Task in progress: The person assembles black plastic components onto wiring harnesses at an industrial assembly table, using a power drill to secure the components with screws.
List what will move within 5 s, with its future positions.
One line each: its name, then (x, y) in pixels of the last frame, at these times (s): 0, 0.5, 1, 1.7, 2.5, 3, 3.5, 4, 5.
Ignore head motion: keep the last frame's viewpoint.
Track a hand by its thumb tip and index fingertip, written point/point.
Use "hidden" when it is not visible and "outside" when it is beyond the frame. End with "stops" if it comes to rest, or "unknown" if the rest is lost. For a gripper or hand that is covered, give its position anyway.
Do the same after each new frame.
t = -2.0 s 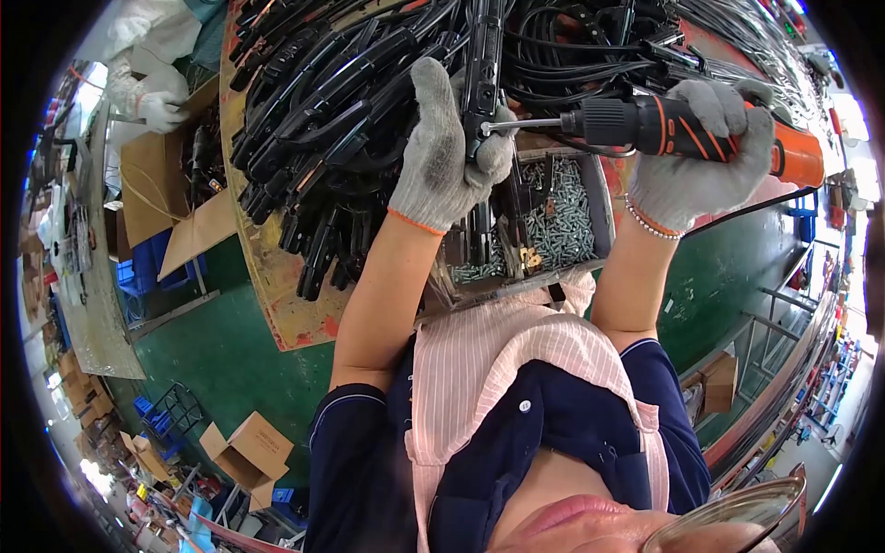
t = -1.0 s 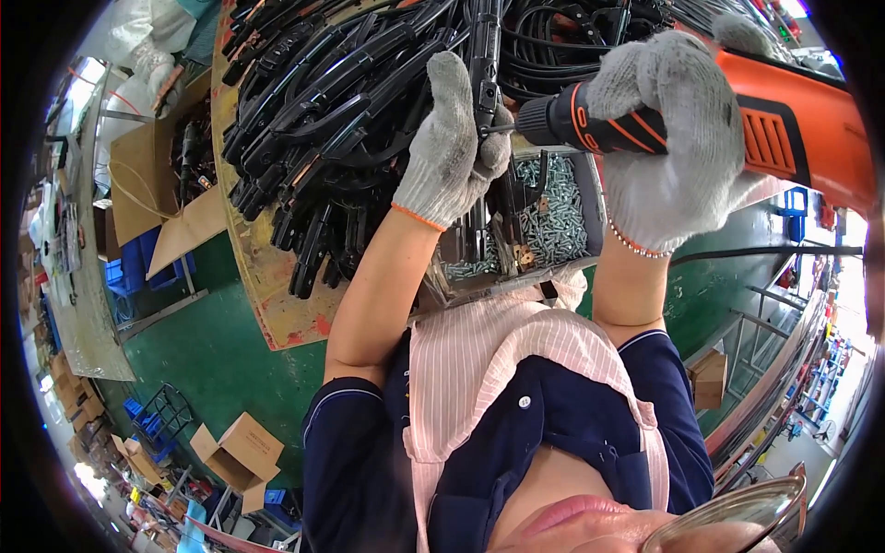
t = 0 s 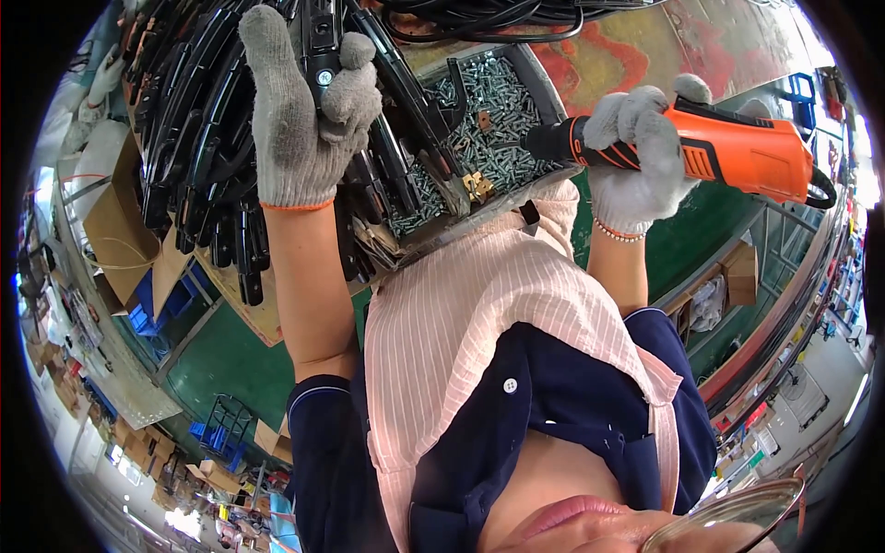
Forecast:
orange and black power drill: (678, 144) (690, 155) (698, 151) (711, 158) (713, 144) (683, 11) outside outside hidden
black plastic clamp handle with cable: (321, 35) (316, 36) (320, 33) (321, 26) (323, 13) outside outside outside outside
left hand: (252, 25)/(374, 45) (254, 29)/(363, 51) (259, 31)/(359, 48) (252, 24)/(366, 48) (272, 14)/(375, 59) (407, 52)/(354, 3) (398, 51)/(350, 8) (394, 53)/(350, 5) (400, 40)/(366, 12)
right hand: (648, 124)/(685, 74) (676, 135)/(711, 100) (683, 121)/(719, 102) (703, 136)/(738, 105) (725, 120)/(741, 106) (754, 1)/(751, 4) outside unknown

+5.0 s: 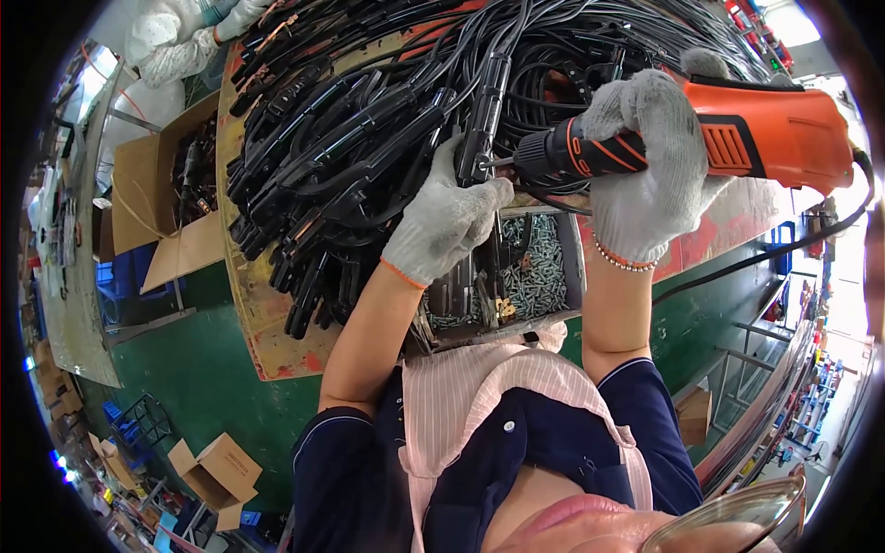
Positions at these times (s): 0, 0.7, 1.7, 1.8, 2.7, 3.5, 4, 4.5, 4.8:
orange and black power drill: (684, 138) (752, 230) (553, 248) stops
black plastic clamp handle with cable: hidden hidden hidden hidden hidden hidden hidden (240, 33) outside
left hand: (510, 187)/(482, 146) (505, 180)/(485, 150) (252, 65)/(258, 52) (272, 90)/(282, 84) (229, 83)/(235, 79) (286, 89)/(265, 95) (272, 88)/(265, 90) (251, 47)/(247, 37) outside
right hand: (657, 94)/(684, 76) (685, 168)/(725, 148) (574, 255)/(590, 223) (583, 254)/(598, 227) (582, 256)/(589, 229) (581, 254)/(590, 229) (582, 253)/(589, 228) (577, 252)/(587, 227) (599, 135)/(624, 94)

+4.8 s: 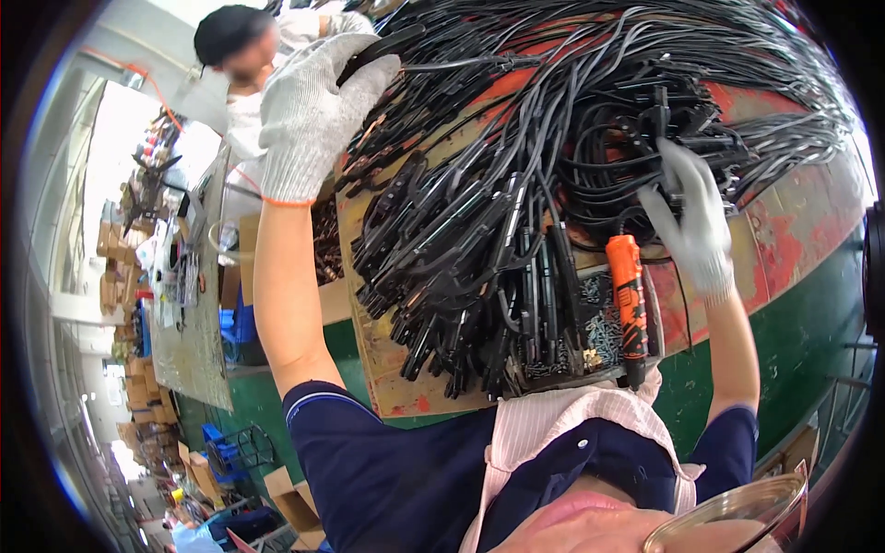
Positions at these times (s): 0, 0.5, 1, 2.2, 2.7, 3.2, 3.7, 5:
orange and black power drill: (629, 301) (629, 301) (629, 301) (629, 301) (629, 301) (629, 301) (699, 331) (674, 361)
black plastic clamp handle with cable: (366, 58) (435, 131) (455, 151) (592, 227) (596, 244) (535, 263) (543, 294) hidden
left hand: (395, 65)/(379, 50) (438, 149)/(427, 119) (473, 173)/(454, 150) (595, 204)/(603, 186) (613, 243)/(598, 206) (548, 259)/(561, 238) (539, 242)/(565, 261) (580, 278)/(578, 275)
right hand: (653, 195)/(667, 149) (545, 95)/(531, 66) (513, 178)/(474, 134) (606, 111)/(607, 125) (631, 106)/(612, 129) (632, 294)/(658, 244) (733, 310)/(731, 267) (706, 342)/(734, 304)

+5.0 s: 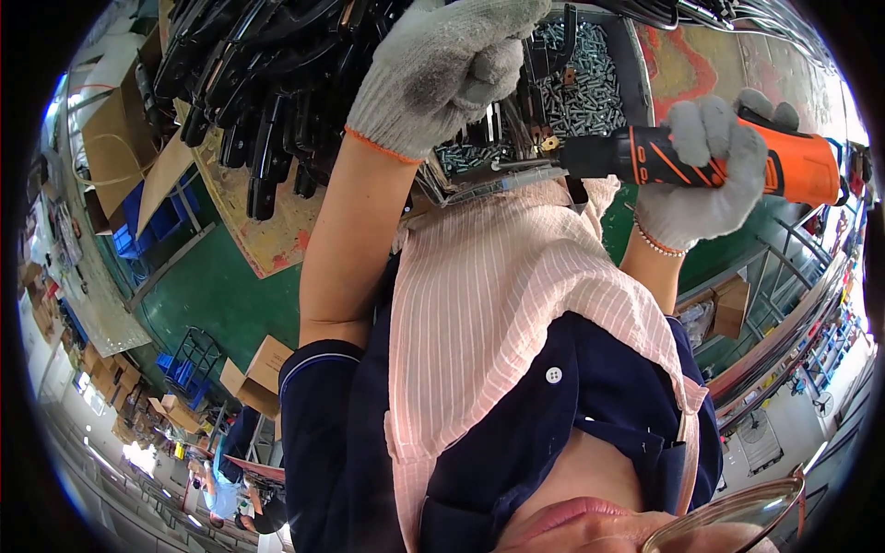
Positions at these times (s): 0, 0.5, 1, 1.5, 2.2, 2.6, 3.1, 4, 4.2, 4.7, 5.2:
orange and black power drill: (705, 158) (696, 140) (729, 130) (716, 44) (808, 159) (786, 165) (805, 140) (779, 201) (772, 196) (796, 197) (810, 148)
black plastic clamp handle with cable: hidden (479, 12) outside outside outside outside outside outside outside outside outside
left hand: outside outside/(531, 18) outside/(536, 16) outside/(523, 12) outside/(515, 10) outside outside/(521, 23) (576, 61)/(559, 26) (588, 67)/(559, 28) (606, 86)/(578, 50) (608, 87)/(570, 37)
right hand: (757, 147)/(787, 113) (724, 118)/(727, 77) (780, 120)/(787, 94) (793, 43)/(786, 38) unknown

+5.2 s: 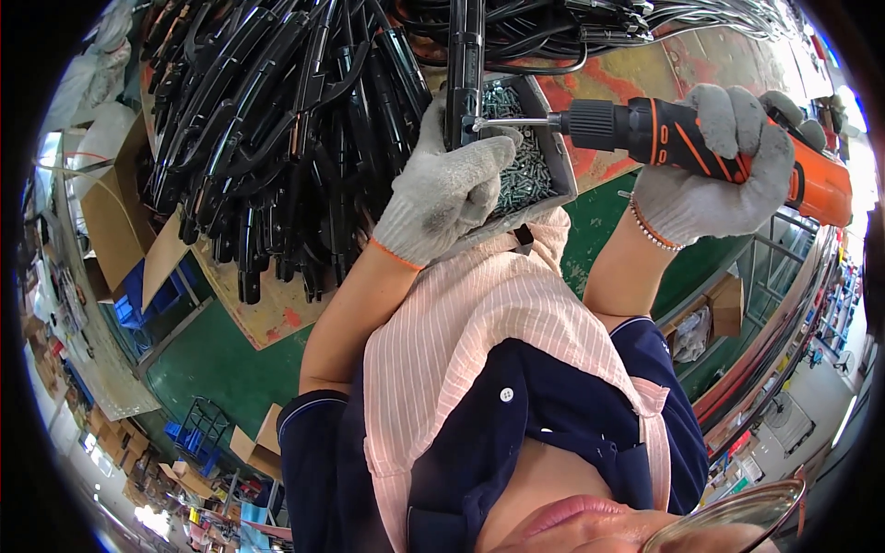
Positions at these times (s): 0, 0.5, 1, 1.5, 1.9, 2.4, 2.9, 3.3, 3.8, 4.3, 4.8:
orange and black power drill: (708, 147) (707, 145) (701, 123) (747, 116) (637, 105) (506, 112) stops
black plastic clamp handle with cable: (466, 72) (467, 72) (478, 76) (472, 63) (398, 116) hidden hidden hidden hidden hidden hidden
left hand: (513, 150)/(481, 107) (511, 146)/(482, 107) (523, 155)/(471, 108) (521, 146)/(468, 92) (240, 99)/(210, 31) (160, 94)/(164, 83) (169, 69)/(163, 73) (148, 51)/(140, 57) (171, 89)/(171, 62) (190, 81)/(191, 82) (180, 90)/(174, 86)
right hand: (779, 150)/(794, 122) (767, 140)/(789, 103) (694, 71)/(739, 42) (695, 59)/(727, 18) (630, 79)/(640, 45) (541, 106)/(563, 63) (552, 109)/(566, 68) (544, 108)/(561, 70) (562, 111)/(567, 71) (559, 110)/(563, 74) (553, 112)/(558, 77)

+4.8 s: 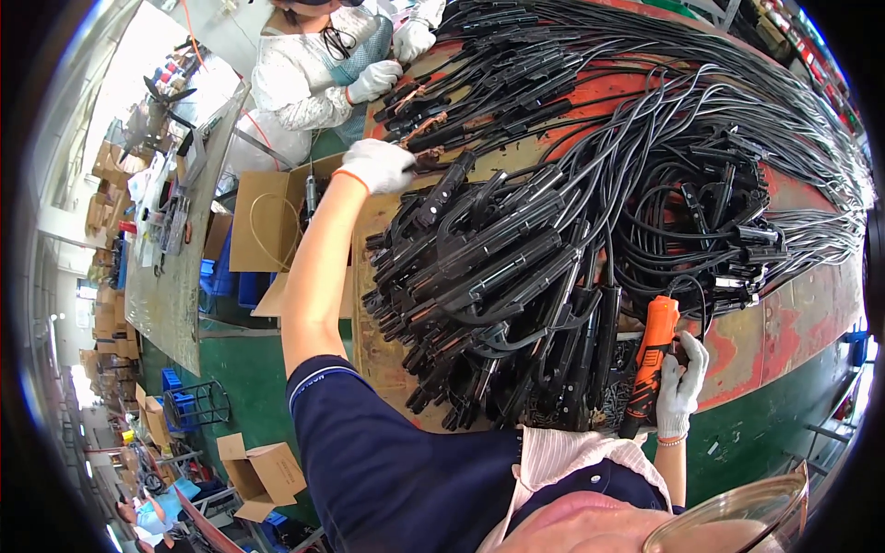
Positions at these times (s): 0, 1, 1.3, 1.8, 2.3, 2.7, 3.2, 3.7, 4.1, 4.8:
orange and black power drill: (650, 359) (650, 359) (650, 359) (650, 359) (650, 359) (650, 359) (650, 359) (648, 365) (693, 357) (660, 454)
black plastic clamp handle with cable: (415, 166) (691, 104) (535, 130) (565, 193) (602, 237) (648, 299) (655, 298) (608, 322) (590, 359) hidden
left hand: (411, 181)/(403, 169) (689, 128)/(677, 95) (539, 145)/(554, 95) (547, 188)/(544, 142) (586, 256)/(600, 214) (668, 271)/(644, 230) (660, 292)/(669, 269) (625, 343)/(629, 331) (617, 329)/(605, 355) (627, 349)/(623, 356)
right hand: (673, 361)/(687, 336) (631, 136)/(649, 93) (581, 142)/(568, 108) (589, 211)/(581, 154) (657, 264)/(713, 177) (709, 193)/(703, 209) (709, 191)/(701, 204) (655, 352)/(686, 320) (680, 369)/(700, 337) (610, 463)/(642, 443)

